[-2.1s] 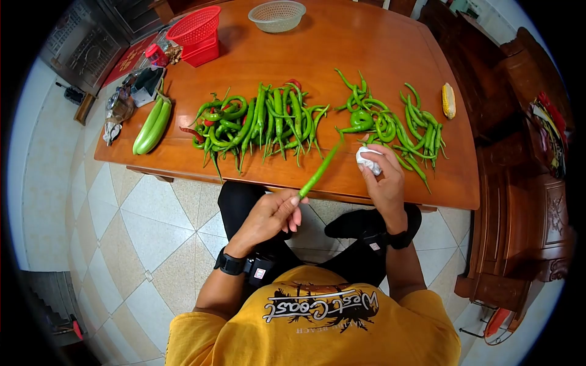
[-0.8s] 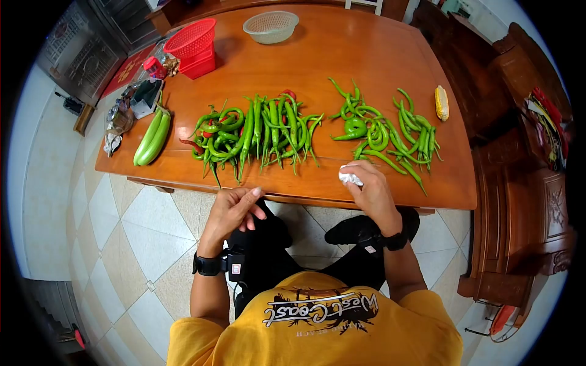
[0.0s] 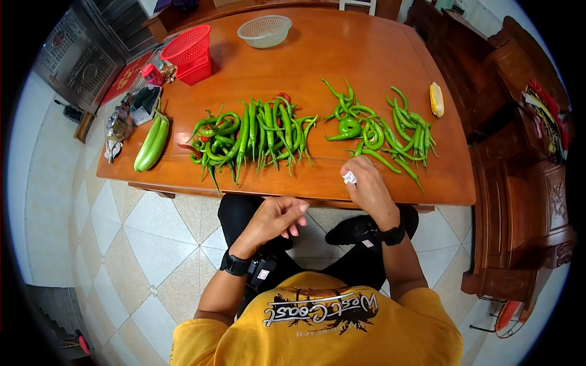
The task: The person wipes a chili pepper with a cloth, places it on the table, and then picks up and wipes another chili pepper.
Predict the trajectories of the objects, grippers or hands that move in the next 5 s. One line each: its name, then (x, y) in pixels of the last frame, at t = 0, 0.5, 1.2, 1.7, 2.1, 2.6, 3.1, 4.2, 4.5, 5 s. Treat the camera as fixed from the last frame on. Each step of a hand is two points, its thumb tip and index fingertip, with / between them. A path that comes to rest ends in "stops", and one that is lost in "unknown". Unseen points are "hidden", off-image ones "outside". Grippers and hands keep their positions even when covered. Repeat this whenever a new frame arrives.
crumpled white cloth: (350, 178) (358, 167) (355, 175) (329, 195) (331, 205) (329, 201) (342, 184) (342, 184) (333, 194) (341, 179)
twisted green chili pepper: (358, 148) (356, 148) (343, 152) (313, 173) (314, 181) (320, 197) (316, 197) (320, 197) (316, 197) (315, 194)
left hand: (305, 206)/(307, 210) (308, 207)/(310, 210) (310, 204)/(311, 201) (319, 203)/(319, 198) (315, 206)/(310, 195) (318, 218)/(318, 204) (317, 222)/(321, 215) (317, 223)/(319, 217) (316, 221)/(318, 216) (305, 213)/(312, 214)
right hand: (351, 179)/(347, 173) (357, 176)/(350, 158) (352, 182)/(343, 164) (330, 203)/(326, 183) (330, 212)/(329, 193) (331, 207)/(324, 194) (342, 188)/(340, 172) (343, 187)/(340, 172) (334, 198)/(330, 184) (341, 182)/(339, 169)

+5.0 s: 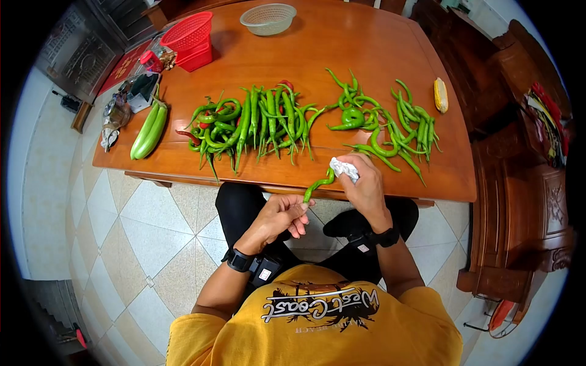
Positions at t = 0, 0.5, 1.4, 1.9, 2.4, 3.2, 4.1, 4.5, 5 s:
crumpled white cloth: (344, 169) (339, 182) (331, 180) (338, 180) (328, 193) (337, 178) (331, 180) (335, 185) (325, 208)
left hand: (306, 204)/(313, 205) (303, 201)/(312, 203) (311, 202)/(315, 213) (309, 199)/(316, 206) (307, 196)/(315, 205) (315, 209)/(322, 218) (313, 206)/(321, 220) (312, 203)/(321, 218) (307, 199)/(316, 212)
right hand: (344, 173)/(342, 159) (335, 185)/(338, 172) (332, 186)/(330, 171) (338, 185)/(336, 171) (329, 198)/(325, 185) (334, 182)/(336, 169) (330, 185)/(324, 173) (334, 188)/(330, 177) (323, 212)/(319, 200)

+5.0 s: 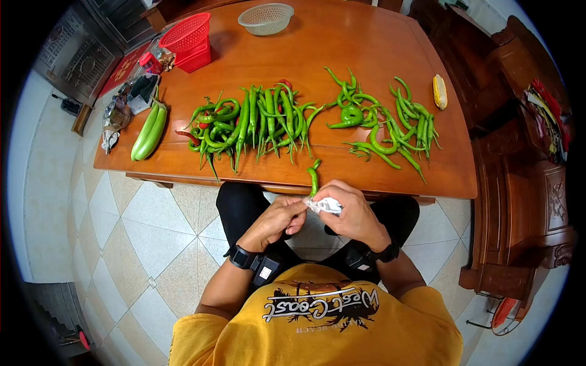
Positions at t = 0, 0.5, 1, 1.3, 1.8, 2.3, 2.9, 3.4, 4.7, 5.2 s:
crumpled white cloth: (324, 206) (334, 183) (333, 177) (333, 184) (339, 172) (333, 186) (344, 171) (326, 193) (335, 180) (336, 186)
twisted green chili pepper: (314, 179) (317, 184) (323, 191) (321, 191) (322, 186) (317, 184) (324, 185) (320, 182) stops
left hand: (307, 197)/(316, 210) (312, 202)/(320, 215) (315, 204)/(320, 214) (313, 202)/(319, 211) (306, 202)/(316, 207) (313, 202)/(311, 211) (315, 210)/(310, 212) (315, 208)/(308, 212) (316, 208)/(308, 214) (313, 204)/(307, 215)
right hand: (323, 210)/(319, 198) (331, 185)/(328, 174) (332, 182)/(330, 168) (331, 188)/(327, 175) (338, 175)/(337, 163) (331, 191)/(329, 177) (344, 173)/(343, 161) (326, 197)/(322, 185) (333, 184)/(331, 172) (335, 189)/(332, 175)

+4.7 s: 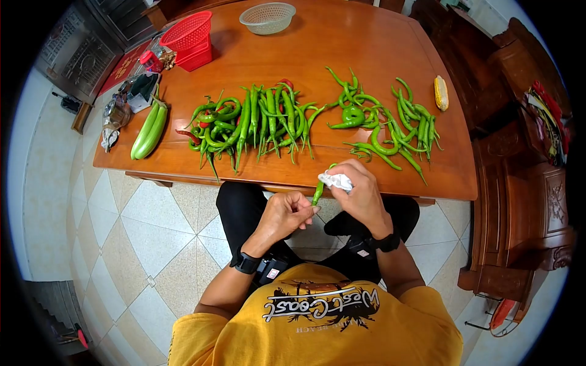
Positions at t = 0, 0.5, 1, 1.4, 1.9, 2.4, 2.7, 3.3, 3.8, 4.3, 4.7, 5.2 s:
crumpled white cloth: (336, 181) (337, 186) (346, 171) (345, 178) (341, 179) (333, 187) (325, 197) (325, 198) (328, 194) (335, 188) stops
left hand: (317, 209)/(309, 215) (314, 204)/(308, 215) (311, 203)/(306, 216) (311, 204)/(307, 218) (311, 202)/(313, 215) (310, 201)/(314, 214) (307, 200)/(313, 213) (307, 200)/(312, 214) (314, 204)/(311, 217) (316, 204)/(313, 213) (316, 207)/(313, 212) (315, 210)/(310, 211)
right hand: (334, 185)/(332, 173) (336, 189)/(333, 176) (344, 172)/(344, 161) (341, 181)/(343, 167) (338, 184)/(340, 169) (325, 194)/(325, 187) (318, 204)/(317, 189) (323, 203)/(319, 191) (320, 199)/(321, 189) (327, 190)/(329, 180) stops

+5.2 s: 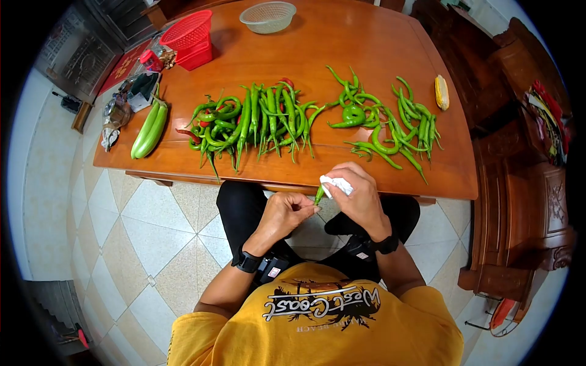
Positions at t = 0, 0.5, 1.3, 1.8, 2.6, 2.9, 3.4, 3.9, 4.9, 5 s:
crumpled white cloth: (336, 185) (336, 192) (397, 166) (392, 169) (365, 167) (360, 167) (339, 185) (355, 178) (347, 206) (341, 217)
twisted green chili pepper: (321, 190) (324, 181) (264, 113) (273, 115) stops
slender, slightly curved green chili pepper: (381, 154) (381, 154) (372, 147) (368, 152) (331, 183) (329, 175) (325, 187) (332, 192) (333, 213) (334, 210)
left hand: (315, 209)/(310, 210) (316, 208)/(310, 208) (267, 129)/(268, 125) (277, 155)/(280, 148) (314, 197)/(311, 206) (314, 192)/(313, 197) (318, 203)/(321, 203) (321, 216)/(319, 214) (325, 231)/(323, 228) (324, 231)/(323, 229)
right hand: (328, 185)/(330, 175) (328, 193)/(329, 184) (394, 165)/(397, 158) (387, 169)/(390, 160) (361, 166)/(360, 158) (359, 164)/(352, 159) (336, 188)/(336, 172) (352, 177)/(351, 171) (340, 204)/(340, 196) (332, 216)/(331, 210)

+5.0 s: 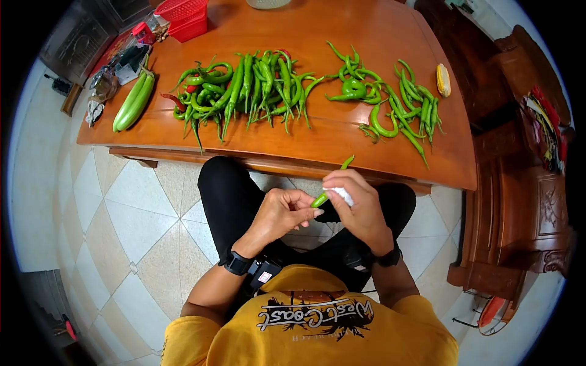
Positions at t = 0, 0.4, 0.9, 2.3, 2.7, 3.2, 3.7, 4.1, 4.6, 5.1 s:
crumpled white cloth: (340, 195) (348, 187) (336, 198) (335, 192) (336, 187) (341, 169) (344, 162) (322, 173) (347, 149) (329, 167)
slender, slightly curved green chili pepper: (331, 186) (333, 189) (330, 181) (323, 181) (322, 183) (320, 182) (322, 170) (330, 161) (328, 157) (335, 152)
left hand: (318, 212)/(317, 209) (319, 216)/(318, 211) (316, 211)/(317, 206) (308, 209)/(309, 198) (306, 208)/(305, 199) (305, 205)/(303, 196) (301, 193)/(300, 184) (301, 184)/(302, 173) (305, 180)/(308, 167) (312, 175)/(308, 169)
right hand: (329, 193)/(329, 186) (339, 186)/(339, 177) (326, 197)/(325, 186) (322, 189)/(320, 183) (323, 184)/(320, 177) (335, 168)/(334, 158) (338, 160)/(338, 151) (314, 172)/(315, 164) (341, 148)/(344, 138) (320, 165)/(321, 158)

